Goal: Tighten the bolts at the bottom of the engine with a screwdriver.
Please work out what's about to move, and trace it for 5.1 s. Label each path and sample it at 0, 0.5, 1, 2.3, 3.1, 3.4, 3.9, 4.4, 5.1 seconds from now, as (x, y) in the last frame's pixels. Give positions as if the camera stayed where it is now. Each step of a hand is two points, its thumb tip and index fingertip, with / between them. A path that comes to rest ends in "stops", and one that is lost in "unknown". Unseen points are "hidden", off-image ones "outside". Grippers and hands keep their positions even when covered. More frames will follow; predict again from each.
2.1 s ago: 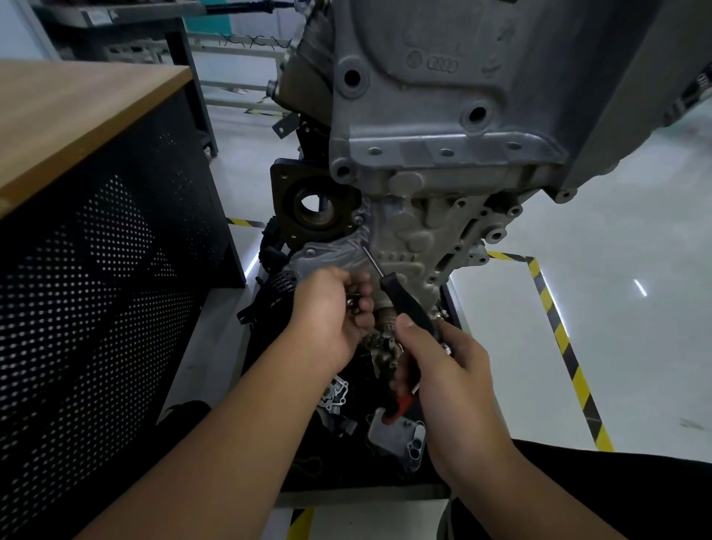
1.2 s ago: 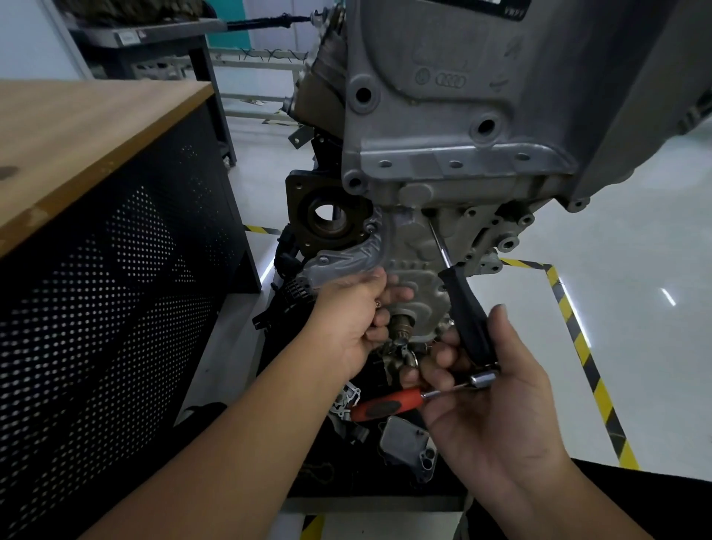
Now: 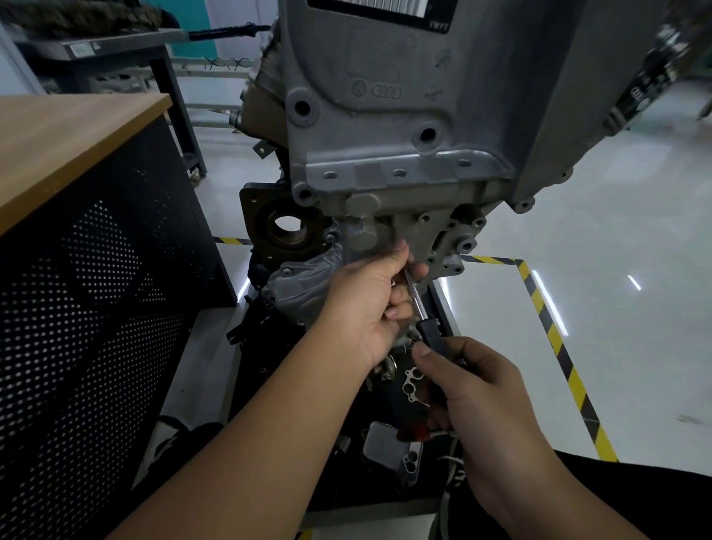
black-handled screwdriver: (429, 332) (467, 333) (494, 325) (519, 300) (510, 277) (528, 243) (450, 286) (389, 289) (451, 280)
red-handled ratchet wrench: (418, 433) (457, 429) (492, 426) (486, 388) (484, 367) (469, 340) (439, 365) (404, 395) (442, 392)
handful of small metal bolts: (395, 283) hidden hidden hidden (442, 302) hidden hidden hidden hidden
left hand: (409, 250)/(411, 260) (446, 255)/(447, 276) (456, 257)/(475, 268) (458, 245)/(485, 285) (445, 288)/(466, 279) (458, 263)/(477, 284) (462, 295)/(469, 324) (400, 291)/(402, 349) (465, 279)/(456, 333)
right hand: (410, 348)/(409, 357) (450, 348)/(451, 335) (476, 340)/(475, 357) (486, 323)/(486, 325) (489, 293)/(489, 299) (495, 234)/(478, 268) (470, 266)/(422, 284) (465, 249)/(473, 255) (465, 238)/(484, 275)

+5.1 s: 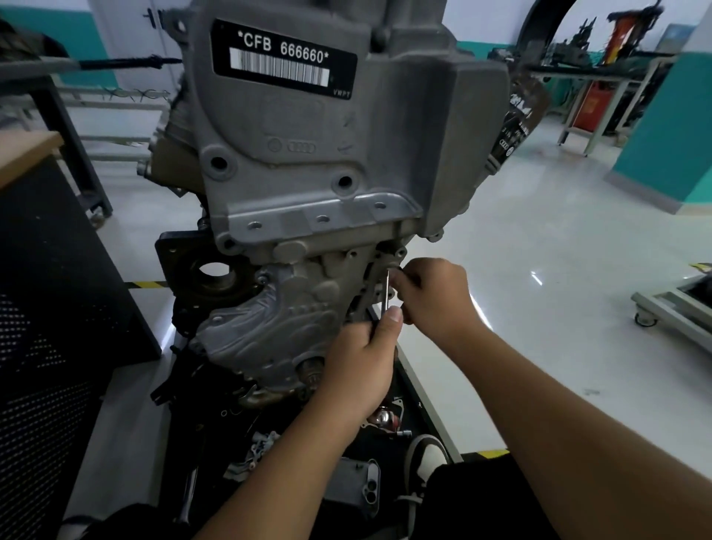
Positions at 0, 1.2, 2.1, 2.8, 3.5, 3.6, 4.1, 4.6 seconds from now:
red-handled ratchet wrench: (388, 420) (375, 409) (383, 411) (383, 417) (373, 417) stops
left hand: (396, 307)/(395, 359) (386, 299)/(398, 341) (390, 303)/(394, 353) (388, 307)/(396, 353) (385, 307)/(384, 347) (386, 307)/(382, 348) (388, 304)/(388, 343) (382, 304)/(380, 349)
right hand: (391, 267)/(412, 299) (403, 260)/(393, 301) (394, 266)/(386, 294) (392, 267)/(388, 297) (398, 264)/(381, 296) stops

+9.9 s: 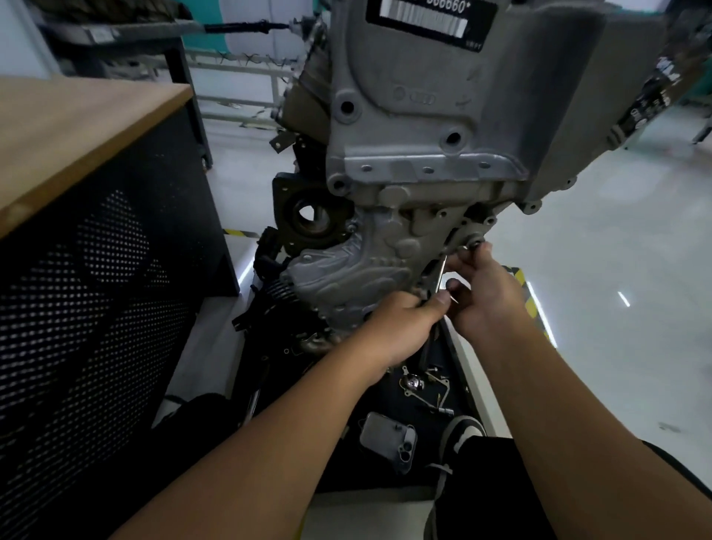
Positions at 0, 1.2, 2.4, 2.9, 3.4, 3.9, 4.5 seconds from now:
black-handled screwdriver: (437, 288) (302, 334) (302, 351) (304, 349) (305, 348) (303, 353) (306, 359)
red-handled ratchet wrench: (413, 384) (312, 408) (295, 406) (300, 409) (304, 412) (310, 419) (314, 433)
left hand: (446, 289)/(442, 326) (286, 300)/(278, 319) (306, 297)/(299, 298) (304, 291)/(298, 304) (301, 296)/(296, 295) (299, 305)/(292, 299) (296, 295)/(287, 290)
right hand: (481, 242)/(455, 255) (288, 330)/(283, 355) (286, 332)/(277, 346) unknown

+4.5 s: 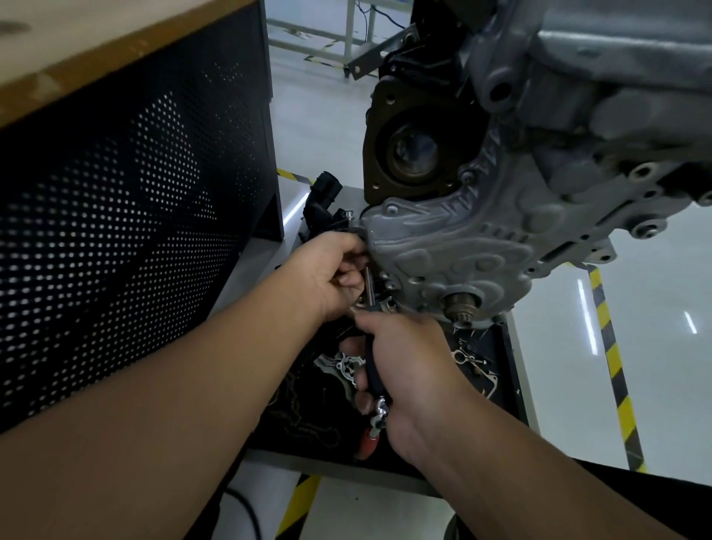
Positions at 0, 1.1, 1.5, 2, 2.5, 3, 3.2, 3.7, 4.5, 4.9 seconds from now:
red-handled ratchet wrench: (372, 435) (379, 443) (382, 446) (383, 443) stops
right hand: (355, 316)/(351, 316) (355, 325)/(351, 328) (358, 330)/(351, 333) (359, 326)/(357, 326) (364, 324)/(360, 323) stops

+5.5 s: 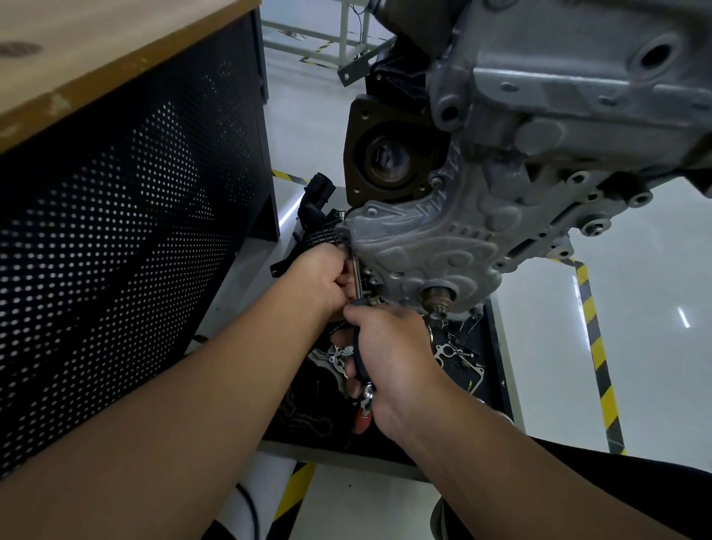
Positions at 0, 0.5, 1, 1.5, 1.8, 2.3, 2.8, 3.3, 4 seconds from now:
left hand: (354, 258)/(349, 257) (340, 260)/(343, 249) (343, 255)/(340, 246) (343, 250)/(334, 244) (345, 245)/(332, 241) (350, 255)/(341, 252) stops

